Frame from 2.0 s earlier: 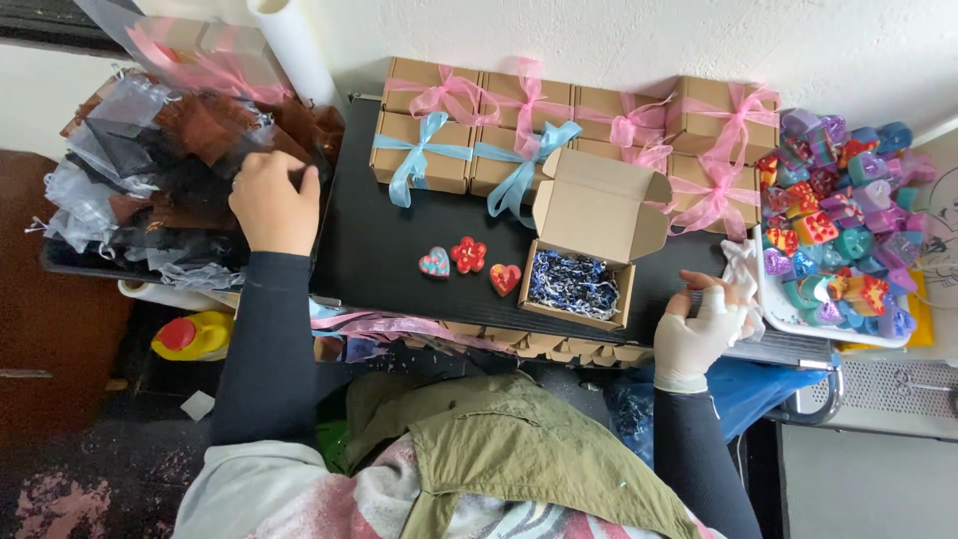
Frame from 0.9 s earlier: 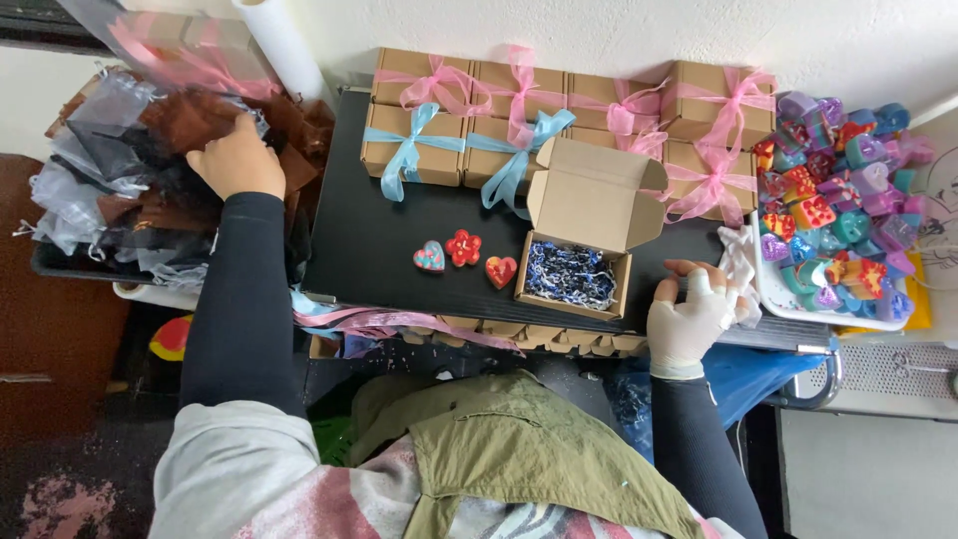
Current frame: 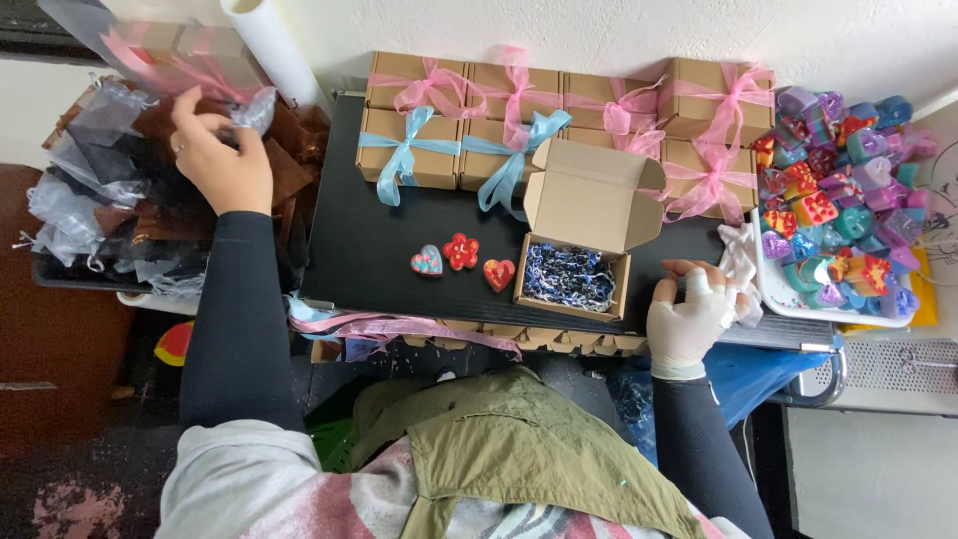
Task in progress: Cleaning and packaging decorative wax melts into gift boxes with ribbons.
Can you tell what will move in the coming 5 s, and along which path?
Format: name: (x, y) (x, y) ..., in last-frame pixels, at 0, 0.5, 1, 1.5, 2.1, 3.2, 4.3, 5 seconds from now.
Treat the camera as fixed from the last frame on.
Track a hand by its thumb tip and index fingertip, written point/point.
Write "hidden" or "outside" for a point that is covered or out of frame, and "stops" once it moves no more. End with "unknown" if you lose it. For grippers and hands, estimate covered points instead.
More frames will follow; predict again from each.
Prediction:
red and yellow heart wax melt: (498, 274) (498, 274) (498, 274) (498, 274) (498, 274) (498, 274) (498, 274) (526, 271)
white organza pouch: (251, 114) (232, 126) (272, 169) (277, 169) (283, 168) (529, 366) (473, 348) (447, 318)
white organza pouch: hidden hidden hidden hidden (269, 110) (477, 363) (442, 411) hidden
left hand: (239, 129)/(205, 92) (177, 91)/(199, 97) (251, 111)/(248, 112) (258, 118)/(252, 130) (245, 101)/(254, 91) (493, 315)/(502, 263) (499, 397)/(507, 364) (451, 318)/(438, 297)
right hand: (670, 281)/(667, 272) (672, 281)/(668, 272) (672, 287)/(668, 275) (671, 285)/(668, 276) (672, 286)/(666, 279) (565, 356)/(589, 356) (508, 307)/(507, 267) (513, 296)/(522, 247)

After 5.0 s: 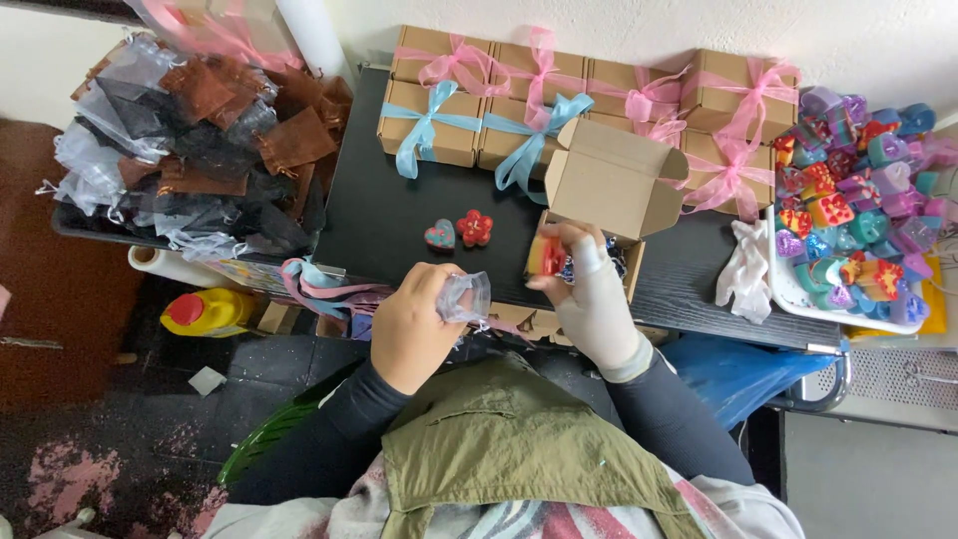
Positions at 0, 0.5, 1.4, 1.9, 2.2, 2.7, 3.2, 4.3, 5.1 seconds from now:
red and yellow heart wax melt: (546, 256) (555, 320) (523, 309) (540, 370) (531, 375) (556, 359) (589, 318) (571, 334) (590, 254)
white organza pouch: (464, 298) (525, 306) (528, 310) (555, 362) (545, 369) (565, 355) (602, 313) (575, 341) (587, 262)
white organza pouch: hidden hidden hidden (492, 382) (492, 380) (510, 360) (528, 394) (496, 371) hidden
left hand: (468, 298)/(456, 276) (512, 319)/(518, 280) (545, 331)/(524, 291) (537, 335)/(550, 335) (544, 335)/(550, 339) (509, 274)/(523, 297) (558, 365)/(592, 304) (555, 337)/(558, 342) (558, 305)/(565, 299)
right hand: (532, 281)/(545, 231) (550, 349)/(561, 300) (530, 351)/(543, 330) (576, 376)/(591, 358) (573, 363)/(582, 350) (624, 383)/(650, 371) (685, 343)/(704, 339) (578, 357)/(560, 311) (599, 247)/(588, 244)

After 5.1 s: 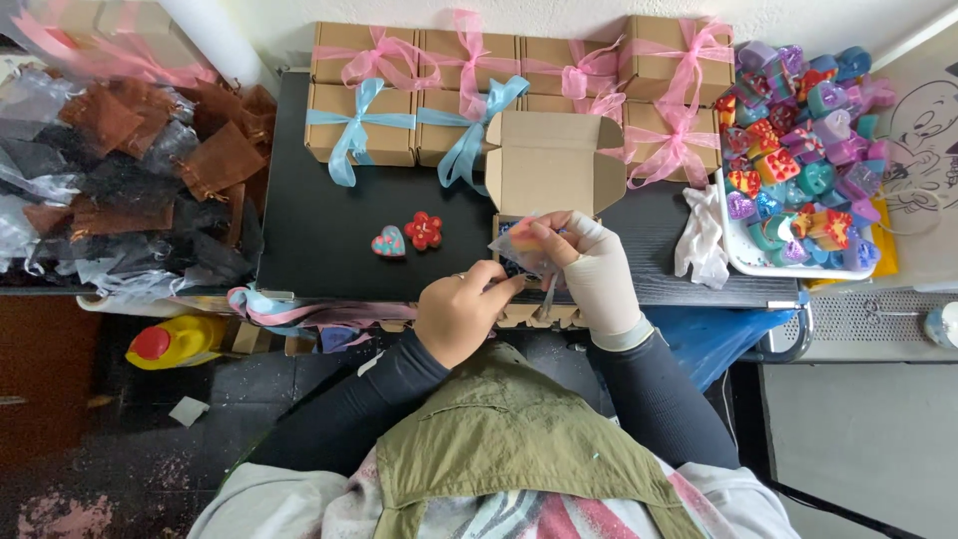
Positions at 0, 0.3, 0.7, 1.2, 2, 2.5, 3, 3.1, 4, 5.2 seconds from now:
red and yellow heart wax melt: (525, 238) (517, 237) (520, 236) (517, 233) (505, 221) stops
white organza pouch: (522, 247) (517, 247) (522, 245) (519, 242) (516, 243) (508, 234) stops
white organza pouch: hidden hidden hidden hidden hidden hidden (476, 325) (480, 326) (516, 315) (467, 350)
open cardboard box with shredded filler: (551, 210) (548, 210) (547, 212) (544, 208) (539, 206) (540, 201) stops
left hand: (508, 292)/(514, 285) (513, 298)/(527, 283) (514, 295)/(526, 283) (508, 295)/(524, 281) (509, 285)/(505, 269) (495, 298)/(479, 287) (467, 274)/(467, 270) (472, 278)/(472, 273) (505, 292)/(483, 256) (481, 395)/(523, 320)
right hand: (538, 228)/(528, 227) (527, 227)/(522, 230) (516, 250)/(534, 218) (509, 259)/(538, 229) (536, 269)/(534, 257) (497, 260)/(526, 223) (507, 299)/(508, 237) (500, 297)/(508, 243) (538, 302)/(538, 290) (490, 369)/(509, 354)

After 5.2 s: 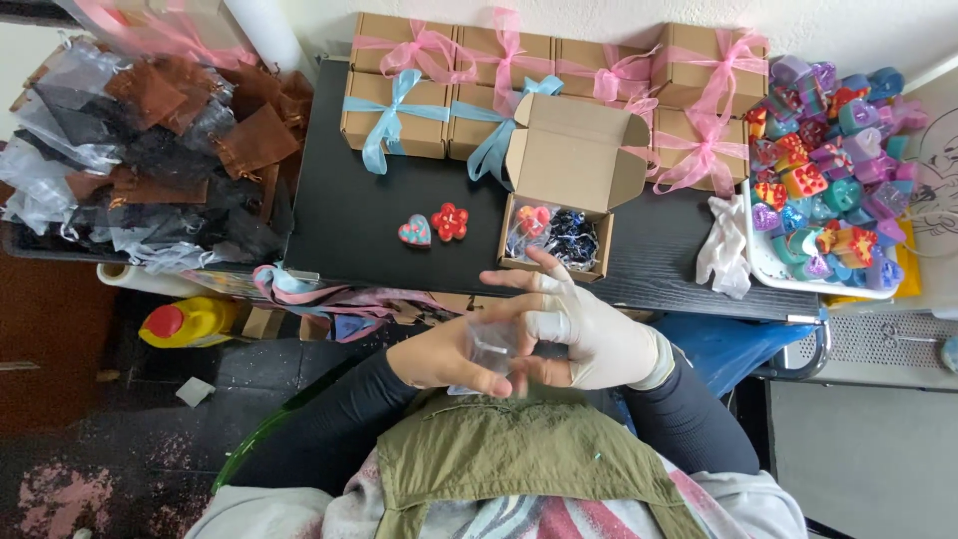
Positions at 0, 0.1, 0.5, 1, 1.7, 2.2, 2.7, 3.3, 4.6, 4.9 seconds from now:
red flower wax melt: (449, 222) (449, 222) (433, 226) (474, 258) (512, 297) (493, 289) (531, 353) (512, 335) (615, 261) (577, 240)
white organza pouch: (491, 344) (488, 341) (413, 293) (430, 288) (496, 297) (494, 289) (540, 343) (526, 325) (627, 257) (582, 234)
left hand: (503, 390)/(547, 320) (497, 385)/(534, 322) (418, 311)/(405, 271) (434, 300)/(418, 266) (514, 320)/(506, 280) (520, 319)/(510, 280) (513, 338)/(545, 321) (519, 289)/(524, 311) (545, 274)/(539, 261) (515, 274)/(537, 259)
right hand: (514, 365)/(535, 351) (515, 351)/(523, 333) (442, 252)/(424, 199) (478, 282)/(456, 222) (507, 339)/(524, 284) (507, 326)/(510, 304) (578, 354)/(588, 338) (541, 352)/(568, 317) (607, 267)/(623, 235) (568, 234)/(585, 212)

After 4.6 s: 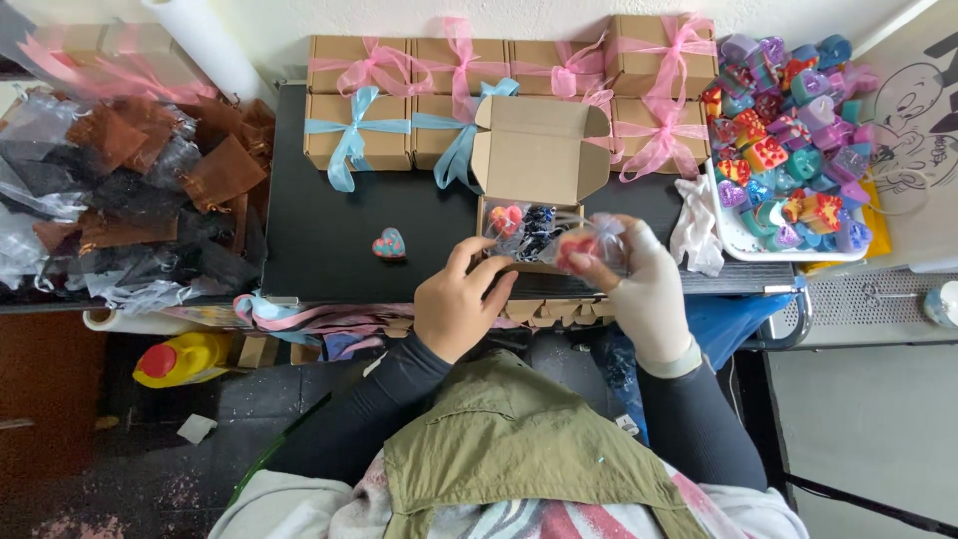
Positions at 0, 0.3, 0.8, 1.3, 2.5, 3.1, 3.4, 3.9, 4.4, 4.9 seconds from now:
red flower wax melt: (581, 252) (543, 235) (526, 245) stops
blue and pink heart wax melt: (388, 244) (388, 244) (388, 244) (388, 244) (385, 244) (422, 264) (471, 289) (537, 325) (538, 343) (520, 337)
white organza pouch: (591, 247) (546, 229) (530, 239) stops
black organza pouch: hidden hidden hidden hidden hidden hidden hidden hidden (470, 292) (495, 296)
left hand: (514, 272)/(506, 260) (488, 276)/(507, 258) (489, 277)/(506, 263) (486, 276)/(500, 262) (405, 259)/(376, 226) (439, 277)/(409, 243) (489, 309)/(461, 259) (535, 359)/(537, 297) (461, 307)/(460, 231) (490, 298)/(471, 264)
right hand: (574, 259)/(587, 225) (534, 230)/(548, 207) (524, 247)/(546, 226) (536, 229)/(545, 215) (529, 275)/(566, 221) (543, 274)/(573, 249) (545, 277)/(574, 249) (556, 340)/(524, 287) (544, 371)/(528, 323) (523, 364)/(513, 321)

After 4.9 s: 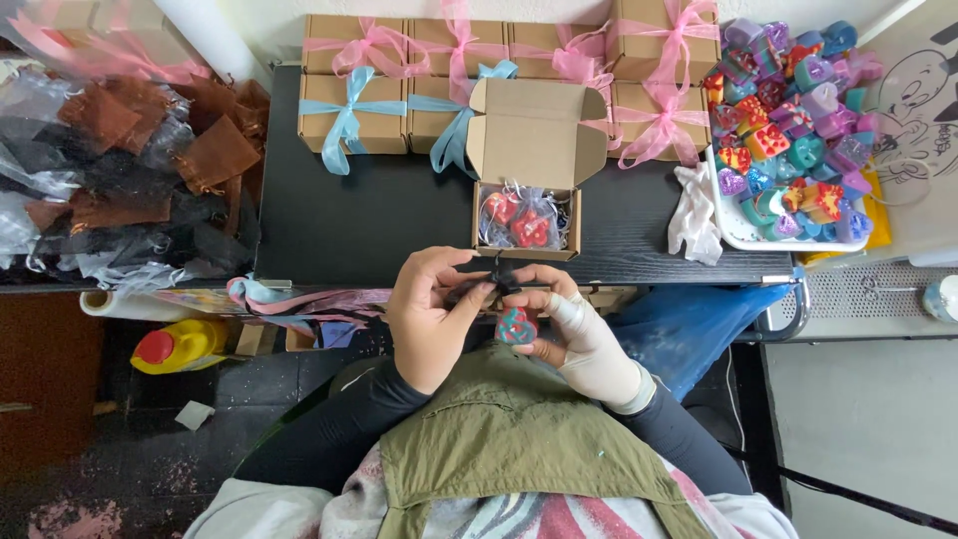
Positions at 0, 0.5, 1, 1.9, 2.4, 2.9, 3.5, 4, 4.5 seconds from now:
blue and pink heart wax melt: (516, 326) (527, 327) (524, 364) (541, 354) (515, 332) (493, 318) (486, 326) (503, 304) (601, 234)
black organza pouch: (491, 284) (486, 302) (478, 358) (490, 330) (493, 324) (493, 317) (497, 324) (507, 302) (604, 233)
left hand: (486, 286)/(467, 251) (478, 303)/(466, 270) (482, 341)/(488, 341) (501, 377)/(526, 318) (499, 344)/(502, 299) (520, 351)/(501, 303) (472, 270)/(500, 264) (470, 249)/(503, 246) (509, 259)/(504, 253)
right hand: (518, 354)/(509, 310) (533, 355)/(519, 307) (536, 386)/(509, 348) (540, 376)/(528, 334) (520, 356)/(512, 304) (514, 347)/(524, 327) (534, 355)/(553, 334) (508, 335)/(508, 284) (590, 245)/(592, 214)

